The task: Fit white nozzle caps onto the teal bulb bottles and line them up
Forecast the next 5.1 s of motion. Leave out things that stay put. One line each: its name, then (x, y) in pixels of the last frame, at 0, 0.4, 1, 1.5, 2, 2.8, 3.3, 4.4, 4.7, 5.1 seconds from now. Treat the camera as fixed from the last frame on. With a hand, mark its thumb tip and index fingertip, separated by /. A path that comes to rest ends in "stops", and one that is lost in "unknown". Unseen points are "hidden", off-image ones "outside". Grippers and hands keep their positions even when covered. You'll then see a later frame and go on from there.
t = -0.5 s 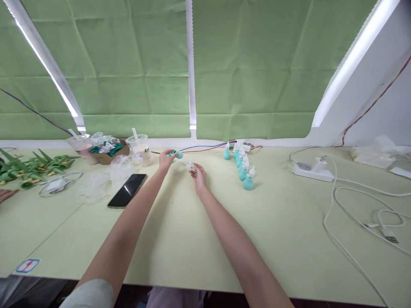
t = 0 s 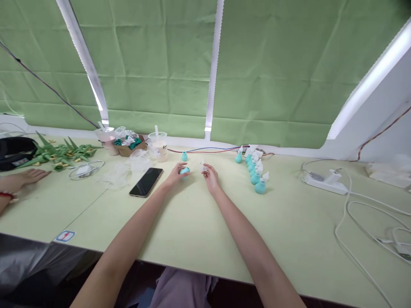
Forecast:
teal bulb bottle: (185, 171) (186, 175) (188, 177) (189, 177) (184, 173) (192, 175) (204, 168) (236, 160) stops
white nozzle cap: (204, 169) (194, 173) (195, 175) (194, 176) (186, 162) (196, 165) (209, 160) (237, 151) stops
left hand: (189, 170)/(187, 164) (192, 178)/(188, 174) (194, 179)/(191, 177) (196, 181)/(193, 177) (187, 165)/(187, 168) (182, 164)/(187, 166) (176, 163)/(180, 167) (181, 167)/(184, 170) stops
right hand: (205, 167)/(204, 165) (194, 172)/(196, 171) (194, 176)/(194, 174) (194, 176)/(194, 175) (196, 168)/(204, 157) (189, 176)/(191, 174) (201, 169)/(203, 169) (234, 163)/(239, 160) stops

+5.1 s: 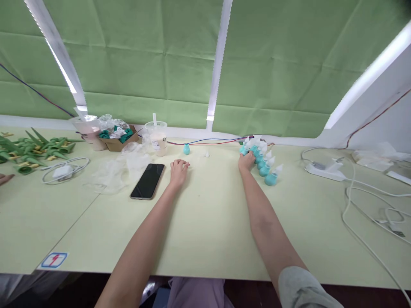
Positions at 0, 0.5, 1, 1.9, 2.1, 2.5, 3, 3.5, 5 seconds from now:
white nozzle cap: (207, 154) (207, 154) (207, 154) (186, 161) (185, 164) (190, 165) (191, 167) (195, 168) (207, 173)
left hand: (187, 163)/(190, 166) (188, 163)/(190, 168) (184, 170)/(189, 160) (190, 164)/(188, 159) (190, 165)/(189, 160) (192, 168)/(195, 162) (194, 170)/(193, 166) (198, 173)/(197, 170) (208, 175)/(211, 175)
right hand: (241, 155)/(247, 152) (236, 158)/(252, 152) (212, 159)/(212, 150) (197, 162)/(195, 161) (214, 157)/(213, 153) (213, 156)/(212, 156) (212, 156)/(211, 155) (204, 165)/(202, 165) (211, 173)/(209, 173)

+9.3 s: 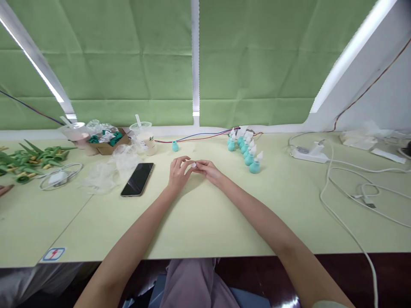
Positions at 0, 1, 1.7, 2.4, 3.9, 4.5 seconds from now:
white nozzle cap: (193, 165) (177, 162) (176, 163) (178, 163) (197, 172) (196, 172)
left hand: (194, 166)/(194, 162) (179, 163)/(182, 161) (177, 162)/(180, 161) (174, 170)/(181, 160) (199, 174)/(201, 173) (199, 172)/(199, 170)
right hand: (196, 163)/(194, 162) (205, 152)/(204, 150) (197, 148)/(191, 145) (191, 161)/(186, 161) (201, 171)/(197, 167) (199, 172)/(198, 162)

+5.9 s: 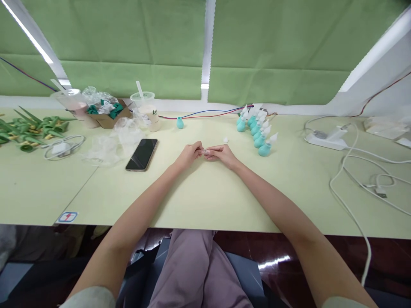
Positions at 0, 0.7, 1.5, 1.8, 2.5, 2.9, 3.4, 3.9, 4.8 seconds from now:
teal bulb bottle: (180, 123) (180, 123) (180, 123) (180, 123) (180, 123) (180, 123) (180, 123) (180, 123) (200, 147)
white nozzle cap: (204, 152) (204, 152) (200, 149) (203, 149) (204, 151) (204, 153) (205, 152) (215, 139) (217, 144)
small white cap collar: (225, 139) (225, 139) (216, 145) (209, 148) (208, 152) (207, 153) (208, 152) (217, 141) (214, 145)
left hand: (201, 151)/(201, 153) (207, 154)/(205, 153) (202, 152)/(204, 150) (204, 152)/(204, 152) (201, 153)/(205, 154) (201, 153)/(206, 153) (204, 153)/(206, 152) (201, 138)/(199, 121) (205, 148)/(204, 146)
right hand: (207, 151)/(204, 151) (205, 151)/(204, 150) (215, 145)/(214, 141) (207, 147)/(208, 146) (208, 152)/(209, 152) (207, 153)/(208, 151) (208, 151)/(207, 147) (220, 137)/(217, 140) (214, 143)/(211, 142)

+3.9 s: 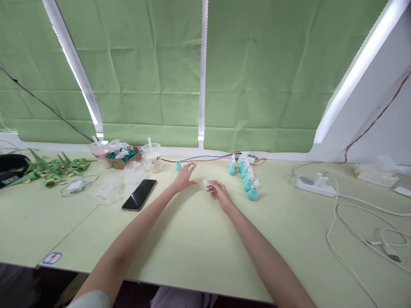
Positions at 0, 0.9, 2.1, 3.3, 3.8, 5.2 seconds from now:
teal bulb bottle: (179, 166) (192, 189) (194, 195) (191, 193) (194, 192) (230, 175)
white nozzle cap: (206, 182) (208, 187) (201, 193) (204, 189) (196, 180) (234, 165)
small white cap collar: (208, 184) (205, 188) (198, 194) (199, 191) (195, 185) hidden
left hand: (196, 180)/(195, 165) (197, 190)/(198, 188) (198, 198)/(198, 197) (198, 194)/(197, 181) (192, 187)/(190, 179) (182, 181)/(183, 180)
right hand: (210, 181)/(208, 183) (204, 186)/(203, 185) (199, 194)/(196, 195) (199, 191)/(199, 181) (191, 194)/(191, 189) (228, 174)/(230, 176)

